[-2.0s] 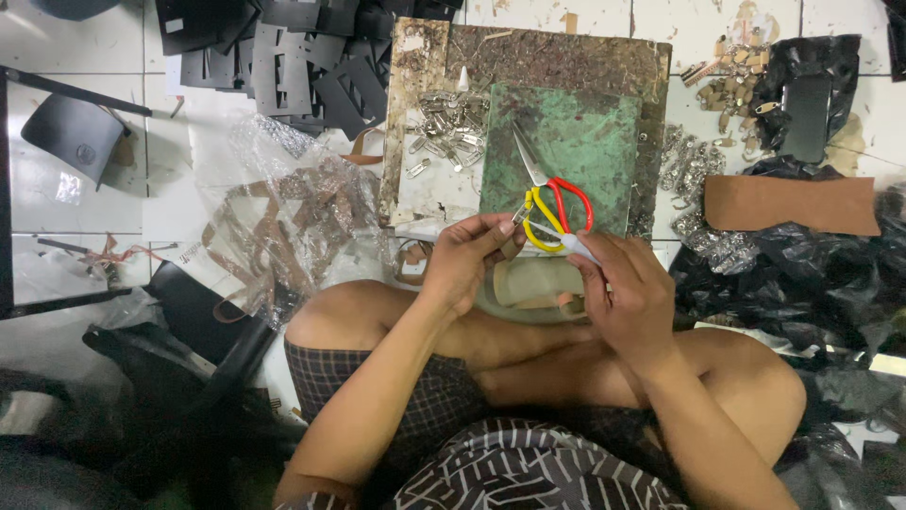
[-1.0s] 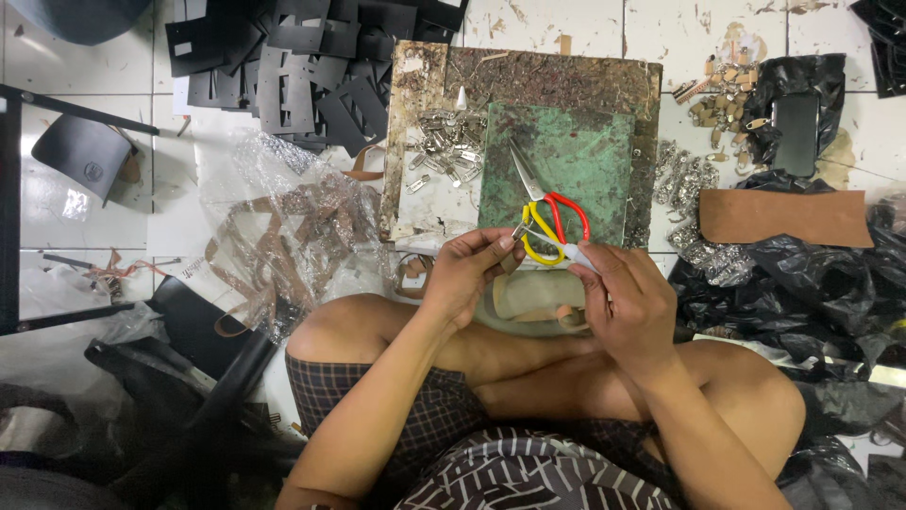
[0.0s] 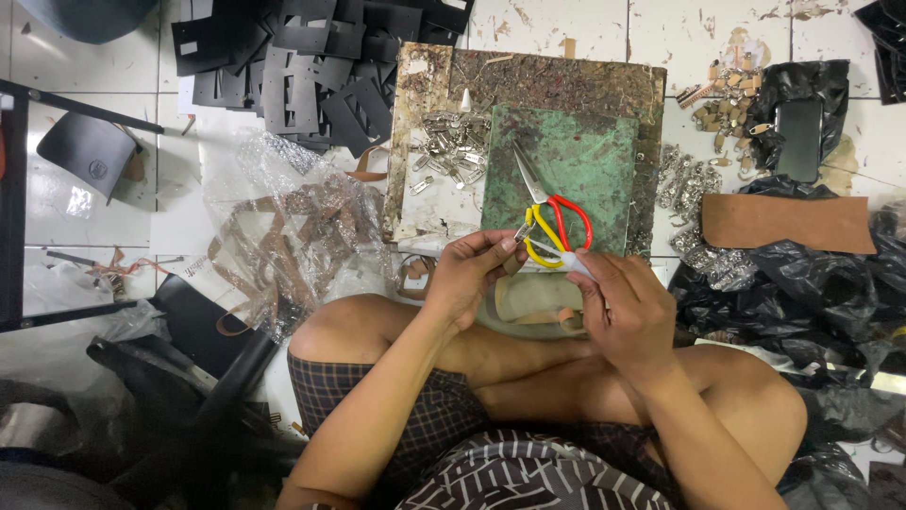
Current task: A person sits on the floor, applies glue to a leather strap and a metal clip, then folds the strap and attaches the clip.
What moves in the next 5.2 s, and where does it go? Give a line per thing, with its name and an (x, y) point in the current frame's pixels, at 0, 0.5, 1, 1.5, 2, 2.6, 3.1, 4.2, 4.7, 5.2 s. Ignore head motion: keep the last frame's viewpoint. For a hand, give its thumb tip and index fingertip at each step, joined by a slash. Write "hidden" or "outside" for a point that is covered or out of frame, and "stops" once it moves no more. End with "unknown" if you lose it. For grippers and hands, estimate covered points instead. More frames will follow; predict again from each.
small white glue bottle: (576, 265) (608, 249) (601, 175) stops
tan leather strap: (505, 282) (503, 280) (504, 266) (513, 270) (529, 278) (536, 277) (540, 273) (538, 276) (537, 276) (547, 271)
silver metal clip: (521, 234) (517, 230) (508, 222) (516, 228) (517, 234) (542, 249) (542, 250) (543, 254) (539, 256) (550, 250)
left hand: (518, 250)/(521, 242) (513, 249)/(516, 241) (500, 245)/(506, 238) (506, 252)/(514, 245) (509, 253)/(516, 251) (534, 270)/(535, 264) (539, 272)/(540, 265) (541, 276)/(541, 268) (539, 275)/(536, 266) (548, 273)/(549, 264)
right hand: (573, 277)/(579, 264) (596, 258)/(604, 242) (589, 193)/(612, 178) (510, 290)/(539, 232) (545, 278)/(543, 269) (555, 262)/(558, 266) (550, 263)/(550, 272) (548, 260)/(553, 272) (542, 263)/(544, 257) (553, 260)/(554, 258)

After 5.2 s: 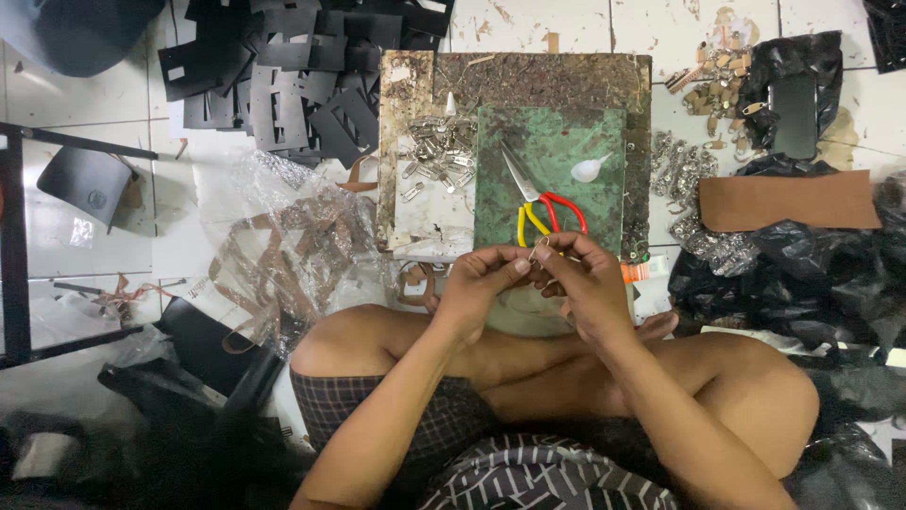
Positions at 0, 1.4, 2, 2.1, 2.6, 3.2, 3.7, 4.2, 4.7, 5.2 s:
silver metal clip: (539, 248) (537, 244) (535, 287) (536, 287) (535, 290) (540, 293) (542, 282) (537, 290) (542, 299) (540, 288)
left hand: (539, 271)/(539, 261) (524, 268)/(529, 252) (541, 289)/(537, 274) (544, 292)/(540, 277) (538, 287)/(532, 272) (547, 294)/(544, 276) (545, 299)/(542, 253) (540, 286)/(537, 267) (541, 294)/(539, 270) (542, 282)/(538, 271)
right hand: (543, 258)/(545, 255) (545, 267)/(556, 246) (553, 298)/(549, 283) (552, 297)/(546, 283) (555, 298)/(549, 284) (549, 295)/(547, 279) (549, 292)/(551, 249) (554, 289)/(553, 277) (547, 300)/(547, 283) (546, 284)/(548, 273)

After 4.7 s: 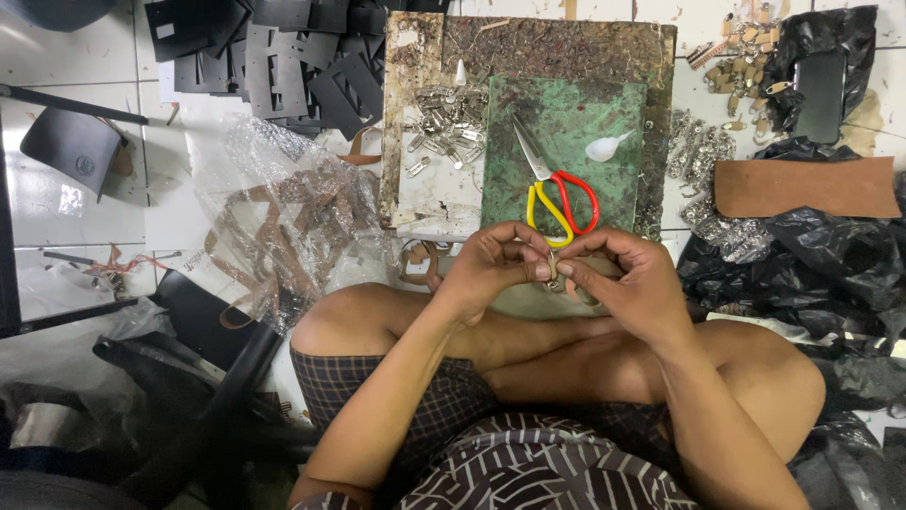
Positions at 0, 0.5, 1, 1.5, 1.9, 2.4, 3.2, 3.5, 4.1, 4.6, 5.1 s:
silver metal clip: (553, 283) (552, 272) (549, 268) (548, 270) (550, 264) (550, 267) (551, 268) stops
left hand: (553, 278)/(551, 253) (554, 265)/(550, 253) (550, 259)/(548, 253) (550, 267)/(549, 260) (548, 262)/(550, 248) (551, 260)/(552, 245) (562, 283)/(560, 232) (567, 286)/(567, 245) (569, 291)/(570, 247) (565, 287)/(561, 243) (563, 272)/(557, 250)
right hand: (559, 284)/(560, 267) (559, 268)/(562, 257) (570, 264)/(571, 247) (553, 271)/(559, 249) (561, 266)/(570, 246) (565, 260)/(570, 240) (567, 263)/(568, 242) (571, 269)/(574, 249) (577, 270)/(580, 248) (573, 271)/(574, 252) (571, 267)/(573, 248)

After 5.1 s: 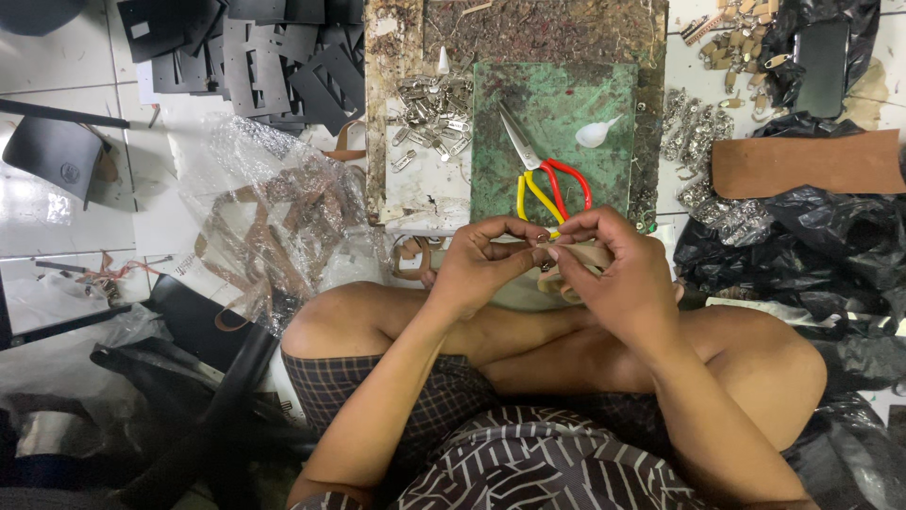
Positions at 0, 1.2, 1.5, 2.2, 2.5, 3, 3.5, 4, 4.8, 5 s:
small white glue bottle: (593, 133) (593, 133) (593, 133) (591, 230) (578, 250) (573, 252) (570, 250) (569, 249) (586, 248) (575, 249)
tan leather strap: (548, 254) (508, 233) (462, 247) (475, 258) (479, 260) (486, 260) (487, 259) (487, 260) (478, 254) (482, 254)
silver metal clip: (545, 265) (499, 222) (472, 200) (491, 217) (500, 220) (507, 225) (510, 226) stops
left hand: (551, 264)/(545, 241) (511, 248)/(529, 252) (469, 223)/(466, 246) (492, 227)/(488, 238) (494, 229)/(494, 238) stops
right hand: (559, 259)/(559, 240) (507, 341)/(496, 326) (616, 170)/(626, 169) (580, 245)/(596, 214) (570, 264)/(577, 245) (564, 262)/(571, 247) (564, 263)/(571, 248) (566, 264)/(574, 245) (584, 258)/(592, 243) (570, 259)/(578, 246)

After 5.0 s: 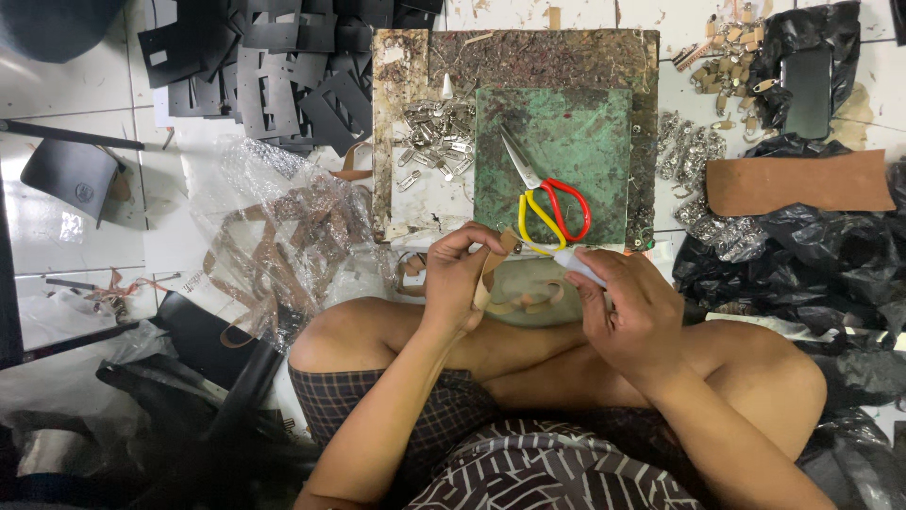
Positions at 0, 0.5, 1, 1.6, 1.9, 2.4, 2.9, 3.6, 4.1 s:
small white glue bottle: (578, 265) (581, 267) (620, 239) (592, 167) stops
tan leather strap: (487, 271) (486, 271) (484, 271) (487, 266) (510, 264) (522, 264) (528, 263) (532, 271) (539, 275)
silver metal clip: (517, 248) (515, 248) (512, 246) (511, 247) (509, 247) (518, 250) (525, 249) (530, 256) (537, 265)
left hand: (502, 245)/(500, 256) (503, 245)/(501, 258) (498, 240)/(496, 255) (498, 247)/(496, 254) (509, 260)/(483, 226) (510, 269)/(496, 245) (519, 270)/(503, 246) (528, 279)/(507, 245) (534, 276)/(510, 243)
right hand: (573, 274)/(580, 261) (578, 279)/(585, 262) (616, 251)/(625, 233) (579, 188)/(603, 168) (547, 259)/(563, 227) (535, 277)/(532, 243) (544, 264)/(542, 263) (543, 275)/(542, 253) (543, 282)/(545, 272)

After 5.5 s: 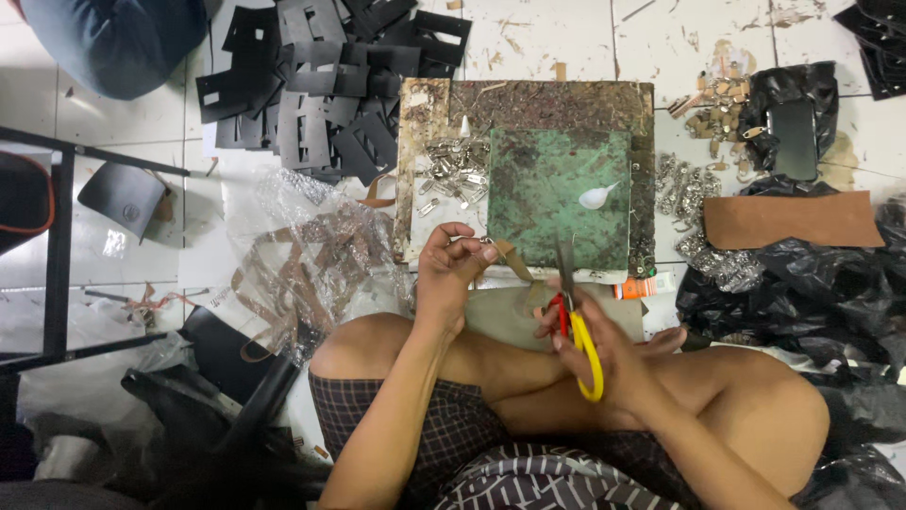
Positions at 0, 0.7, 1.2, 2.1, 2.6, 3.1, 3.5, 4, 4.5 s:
red and yellow scissors: (572, 312) (556, 337) (560, 331) (568, 298) (555, 222) stops
tan leather strap: (520, 268) (520, 269) (526, 271) (526, 271) (508, 243) stops
silver metal clip: (483, 241) (488, 244) (505, 255) (507, 246) (530, 291) (584, 396) (629, 446) (663, 355) hidden
left hand: (496, 259)/(470, 242) (498, 259)/(474, 245) (513, 270)/(488, 252) (517, 265)/(508, 238) (549, 311)/(537, 293) (595, 399)/(595, 385) (607, 443)/(625, 459) (603, 460)/(559, 365) (345, 491)/(327, 470)
right hand: (556, 351)/(555, 295) (543, 355)/(543, 354) (545, 345)/(533, 319) (553, 313)/(558, 301) (561, 311)/(565, 277) (621, 398)/(604, 401) (643, 454)/(636, 447) (683, 383)/(662, 363) (798, 279)/(795, 269)

